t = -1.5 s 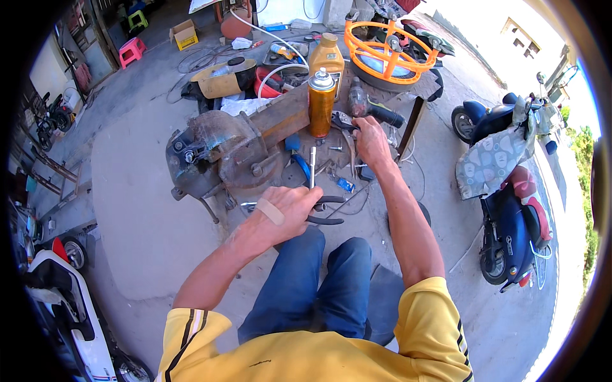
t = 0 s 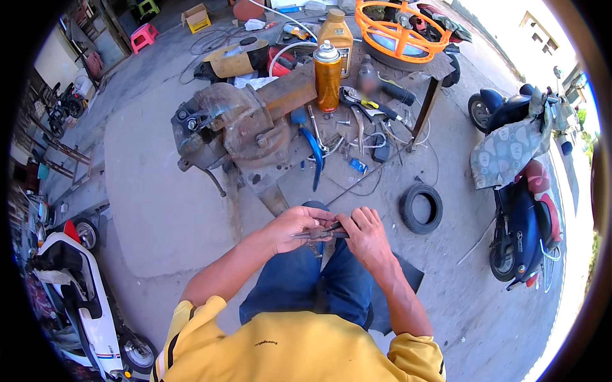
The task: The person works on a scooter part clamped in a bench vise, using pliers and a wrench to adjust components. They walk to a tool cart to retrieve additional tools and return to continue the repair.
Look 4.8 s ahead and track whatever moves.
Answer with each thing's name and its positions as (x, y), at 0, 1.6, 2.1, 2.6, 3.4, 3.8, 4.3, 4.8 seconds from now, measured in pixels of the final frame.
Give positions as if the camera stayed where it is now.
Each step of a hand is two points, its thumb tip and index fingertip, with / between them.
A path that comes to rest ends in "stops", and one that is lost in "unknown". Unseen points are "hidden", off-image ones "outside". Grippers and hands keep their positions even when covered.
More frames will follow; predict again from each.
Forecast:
black-handled circlip pliers: (323, 232) (366, 259) (364, 263) (364, 262) (272, 237) (264, 240) stops
silver open-end wrench: (313, 245) (295, 121) (299, 125) (302, 128) stops
left hand: (321, 220)/(336, 215) (294, 135)/(291, 132) (328, 121)/(321, 119) (333, 138)/(329, 133) (237, 190)/(238, 185) (230, 195)/(231, 191) stops
right hand: (347, 229)/(344, 217) (358, 269)/(352, 264) (358, 272)/(353, 267) (357, 274)/(352, 266) (272, 266)/(269, 254) (262, 269)/(264, 255) (265, 264)/(265, 257) (264, 261)/(263, 259)

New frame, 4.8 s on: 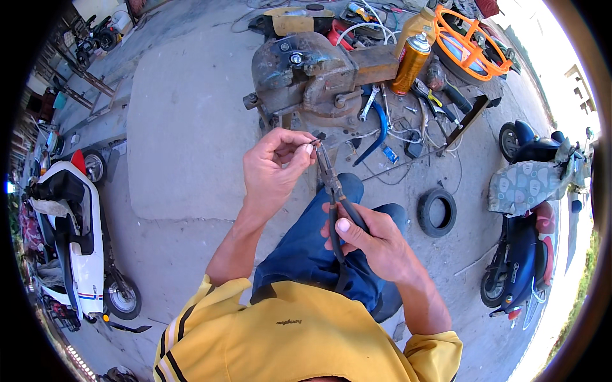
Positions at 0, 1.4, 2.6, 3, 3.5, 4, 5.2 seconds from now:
black-handled circlip pliers: (337, 195) (349, 105) (332, 84) (331, 81) (332, 78) (331, 81) (322, 71)
left hand: (306, 147)/(309, 141) (299, 68)/(273, 58) (296, 73)/(275, 56) (296, 70)/(274, 55) (294, 69)/(273, 55) (296, 67)/(274, 48) (304, 70)/(280, 46)
right hand: (340, 216)/(327, 216) (375, 107)/(351, 114) (352, 77)/(348, 109) (355, 81)/(360, 113) (343, 64)/(343, 94) (336, 79)/(340, 99) (332, 62)/(335, 92)

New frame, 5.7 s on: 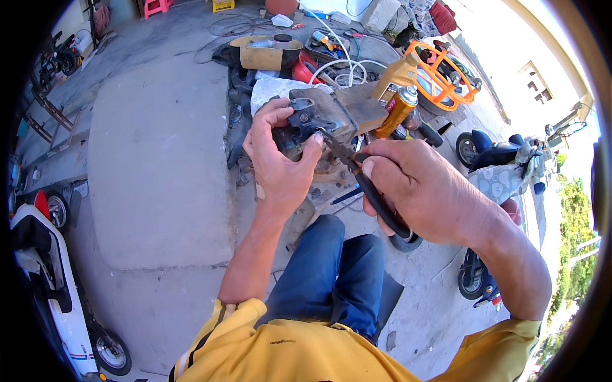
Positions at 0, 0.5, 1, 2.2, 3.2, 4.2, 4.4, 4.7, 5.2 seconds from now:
black-handled circlip pliers: (353, 163) (352, 158) (353, 154) (344, 154) (375, 183) (355, 149) (350, 150) (352, 150) (345, 148)
left hand: (313, 139)/(292, 113) (316, 140)/(294, 113) (313, 135)/(289, 110) (311, 134)/(287, 109) (295, 139)/(273, 112) (311, 139)/(285, 113) (317, 138)/(286, 112) stops
right hand: (375, 165)/(366, 185) (373, 150)/(362, 171) (375, 154)/(371, 171) (375, 163)/(384, 157) (384, 214)/(384, 207) (386, 171)/(383, 159) (380, 174)/(378, 164) (381, 173)/(383, 162) (375, 179)/(373, 169)

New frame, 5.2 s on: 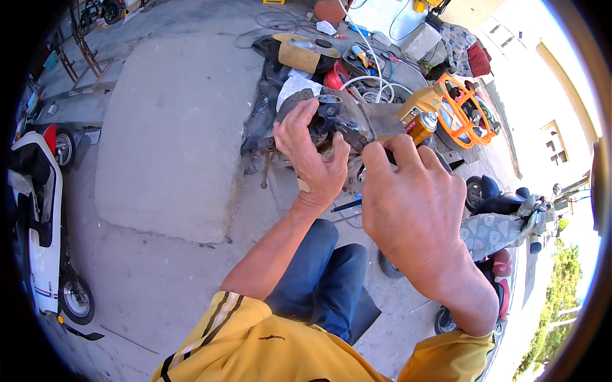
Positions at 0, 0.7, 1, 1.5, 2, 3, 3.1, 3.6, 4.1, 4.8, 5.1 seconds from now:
black-handled circlip pliers: (361, 142) (374, 144) (400, 168) (383, 170) (371, 160) (394, 165) (396, 166) (387, 160) (382, 162) (388, 200) (395, 215)
left hand: (339, 137)/(316, 103) (336, 132)/(318, 102) (331, 128)/(311, 101) (319, 132)/(307, 100) (319, 136)/(308, 104) (313, 133)/(295, 102) (313, 132)/(292, 103) (318, 132)/(293, 106) (318, 130)/(300, 107) (312, 125)/(295, 99) (313, 124)/(297, 100)
right hand: (382, 178)/(382, 167) (396, 163)/(403, 148) (414, 190)/(421, 176) (393, 186)/(402, 172) (384, 174)/(389, 160) (406, 184)/(409, 175) (405, 185)/(410, 174) (397, 182)/(405, 165) (397, 185)/(402, 169) (391, 217)/(399, 208) (403, 231)/(397, 227)

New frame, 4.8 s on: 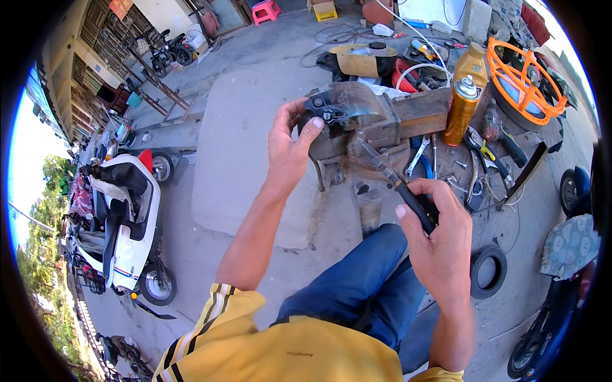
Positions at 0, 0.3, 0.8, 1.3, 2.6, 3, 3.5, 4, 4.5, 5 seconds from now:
black-handled circlip pliers: (401, 186) (419, 207) (388, 180) (377, 155) (354, 144) (346, 137) (331, 134) (334, 135) (352, 135) (358, 136)
left hand: (321, 120)/(308, 101) (321, 119)/(311, 102) (326, 119)/(312, 102) (327, 120)/(310, 105) (318, 132)/(307, 105) (330, 155)/(323, 135) (342, 156)/(333, 134) (340, 160)/(331, 134) (347, 168)/(342, 145) (339, 158)/(351, 151)
right hand: (407, 208)/(417, 195) (427, 226)/(426, 224) (408, 198)/(391, 207) (387, 166)/(372, 186) (374, 132)/(369, 166) (367, 131)/(370, 167) (353, 136)/(357, 164) (357, 136)/(346, 168) (365, 155)/(371, 188) (379, 162)/(386, 181)

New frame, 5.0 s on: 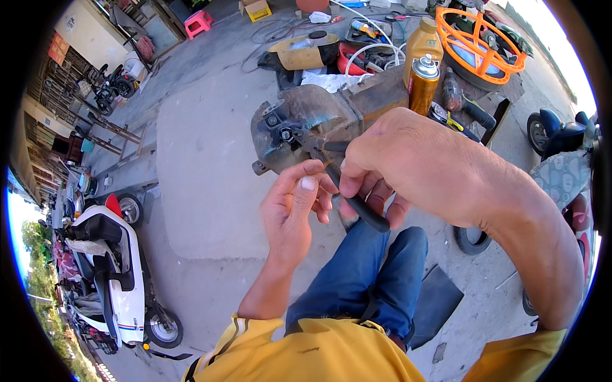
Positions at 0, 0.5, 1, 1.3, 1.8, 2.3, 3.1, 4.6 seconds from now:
black-handled circlip pliers: (327, 159) (319, 151) (300, 159) (299, 155) (300, 160) (294, 155) (297, 154) (391, 229)
left hand: (308, 178)/(318, 164) (295, 155)/(323, 143) (301, 156)/(321, 158) (295, 155)/(317, 159) (297, 155)/(317, 158) (303, 154)/(319, 154) (303, 154)/(314, 161) (277, 135)/(262, 119)
right hand: (357, 186)/(366, 197) (346, 152)/(360, 187) (335, 171)/(352, 202) (324, 192)/(346, 204) (314, 189)/(333, 193) (305, 181)/(331, 188) (308, 186)/(340, 200) (396, 249)/(389, 261)

